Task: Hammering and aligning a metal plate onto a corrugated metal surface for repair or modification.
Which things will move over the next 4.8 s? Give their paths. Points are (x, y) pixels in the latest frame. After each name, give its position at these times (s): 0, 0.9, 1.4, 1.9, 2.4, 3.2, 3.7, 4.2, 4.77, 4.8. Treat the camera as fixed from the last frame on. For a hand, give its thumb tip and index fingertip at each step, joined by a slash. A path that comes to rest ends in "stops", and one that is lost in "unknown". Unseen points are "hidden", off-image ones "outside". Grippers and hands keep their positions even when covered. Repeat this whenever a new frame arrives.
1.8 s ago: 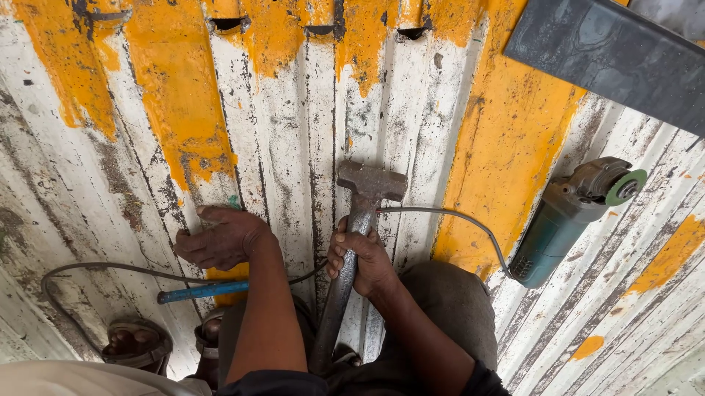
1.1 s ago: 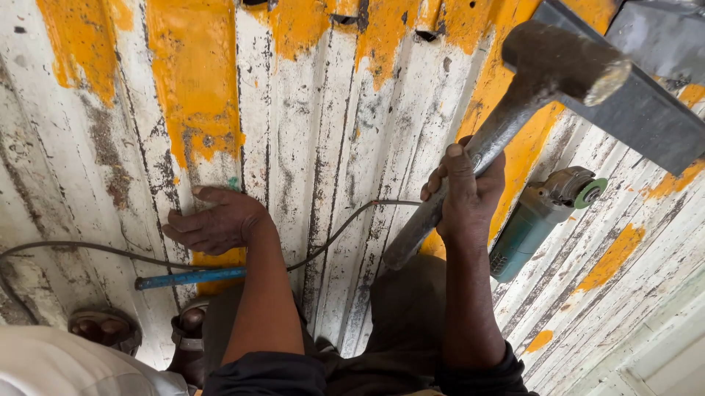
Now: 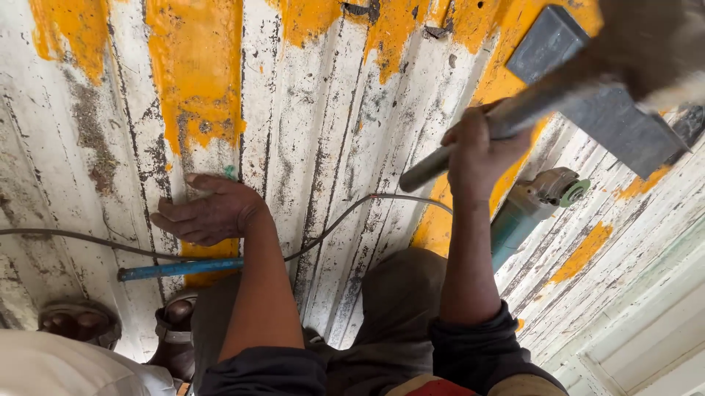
steel-handled sledge hammer: (556, 90) (461, 96) (599, 128) (618, 142) (515, 80) (505, 91) (536, 70) (519, 63) (550, 88) (538, 94)
right hand: (472, 112)/(485, 106) (406, 143)/(419, 138) (526, 111)/(569, 96) (518, 132)/(551, 121) (455, 120)/(477, 109) (467, 119)/(488, 109) (505, 100)/(526, 77) (507, 98)/(524, 76) (504, 116)/(525, 84) (500, 121)/(522, 90)

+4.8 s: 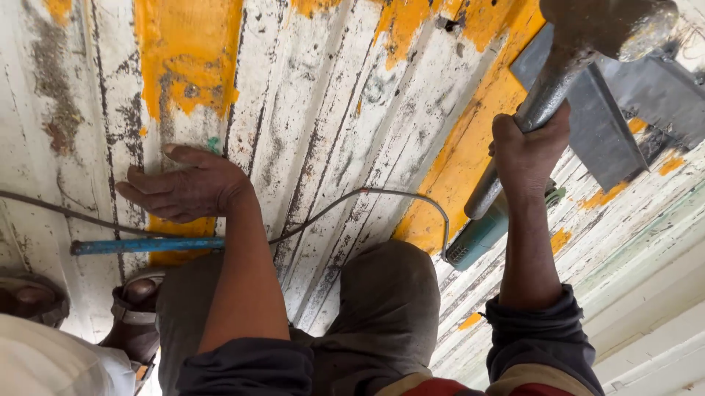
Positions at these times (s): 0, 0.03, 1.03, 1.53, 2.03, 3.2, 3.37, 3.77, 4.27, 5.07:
steel-handled sledge hammer: (545, 97) (534, 101) (505, 45) (505, 52) (523, 47) (530, 139) (433, 150) (436, 157) (434, 178) (537, 136)
blue metal chisel: (154, 244) (154, 244) (154, 244) (154, 244) (154, 244) (154, 244) (154, 244) (146, 230) (118, 194) (386, 37)
left hand: (155, 145)/(120, 170) (155, 147)/(119, 172) (152, 147)/(116, 172) (157, 152)/(118, 171) (156, 160)/(117, 174) (143, 148)/(101, 177) (112, 180)/(63, 214) (118, 232)/(85, 234) (152, 189)/(140, 187) (383, 76)/(365, 81)
right hand: (499, 118)/(523, 89) (496, 122)/(520, 95) (491, 67)/(504, 53) (510, 80)/(516, 59) (506, 79)/(528, 49) (497, 89)/(504, 80) (423, 161)/(433, 150) (421, 172)/(432, 159) (425, 186)/(433, 181) (504, 173)/(509, 165)

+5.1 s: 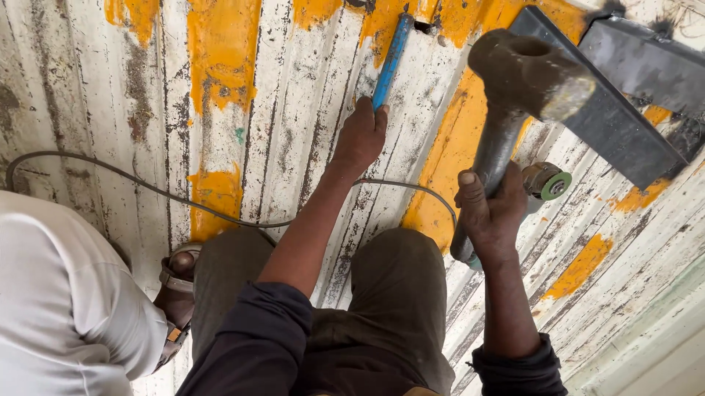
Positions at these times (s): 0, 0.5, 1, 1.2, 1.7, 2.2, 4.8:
steel-handled sledge hammer: (498, 143) (629, 201) (452, 125) (468, 129) (548, 106) (442, 124) (463, 72)
blue metal chisel: (388, 75) (385, 66) (372, 55) (376, 46) (391, 65) (303, 32) (372, 9)
left hand: (383, 105)/(371, 110) (363, 103)/(356, 87) (356, 83)/(347, 75) (364, 82)/(352, 78) (386, 101)/(372, 102) (317, 49)/(303, 50) (355, 26)/(342, 12)
right hand: (466, 175)/(482, 172) (610, 200)/(642, 161) (433, 123)/(444, 137) (443, 144)/(452, 159) (500, 135)/(521, 124) (418, 131)/(436, 142) (430, 84)/(449, 88)

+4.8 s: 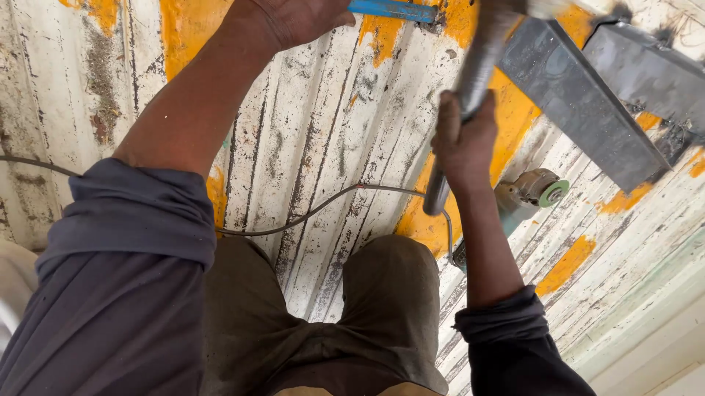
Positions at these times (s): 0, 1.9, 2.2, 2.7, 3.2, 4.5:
steel-handled sledge hammer: (474, 82) (482, 180) outside (617, 224) (582, 233) (545, 217)
blue metal chisel: (369, 7) hidden outside hidden hidden hidden
left hand: (350, 25)/(335, 8) outside (493, 10)/outside outside/(446, 5) outside unknown
right hand: (439, 97)/(456, 97) (455, 198)/(459, 200) outside (549, 242)/(568, 237) (520, 258)/(544, 251) (498, 242)/(516, 236)

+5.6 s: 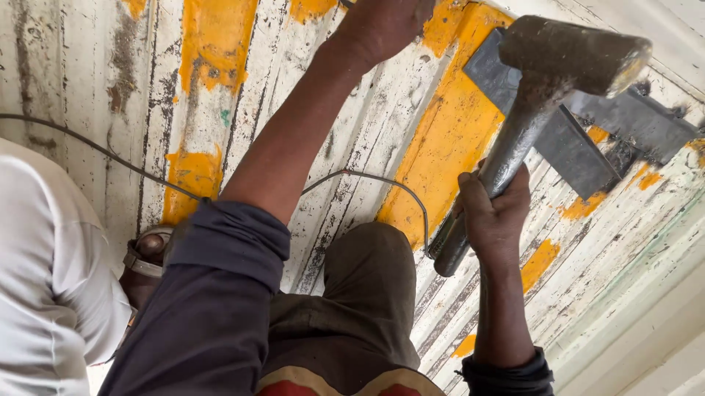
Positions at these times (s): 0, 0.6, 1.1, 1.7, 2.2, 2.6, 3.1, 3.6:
steel-handled sledge hammer: (514, 143) (405, 184) (407, 181) (410, 191) (535, 233) (559, 222) (604, 199) (681, 258)
blue metal chisel: hidden (227, 61) (334, 30) outside (451, 29) (457, 48) (444, 12) outside
left hand: (433, 7)/outside (255, 50)/(242, 53) (223, 43)/(223, 43) (476, 11)/(467, 2) unknown
right hand: (468, 181)/(486, 172) (387, 200)/(390, 193) (389, 192)/(392, 187) (390, 206)/(398, 199) (478, 246)/(499, 238) (651, 297)/outside (517, 217)/(542, 208) (581, 230)/(614, 233)

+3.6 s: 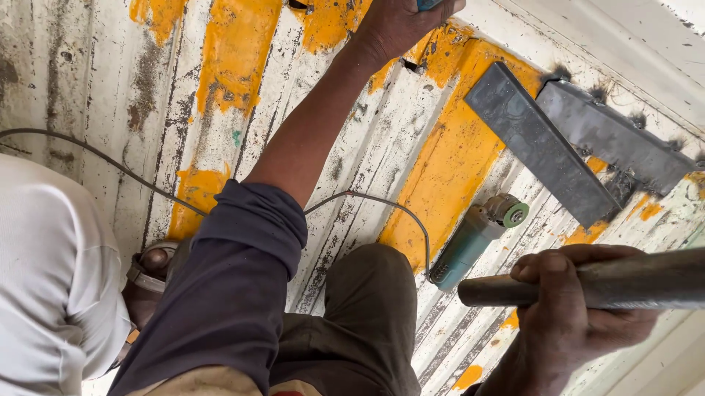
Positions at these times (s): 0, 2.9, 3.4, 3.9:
steel-handled sledge hammer: (650, 280) hidden (547, 145) (526, 147)
blue metal chisel: (426, 4) outside outside outside
left hand: (456, 6)/outside outside stops

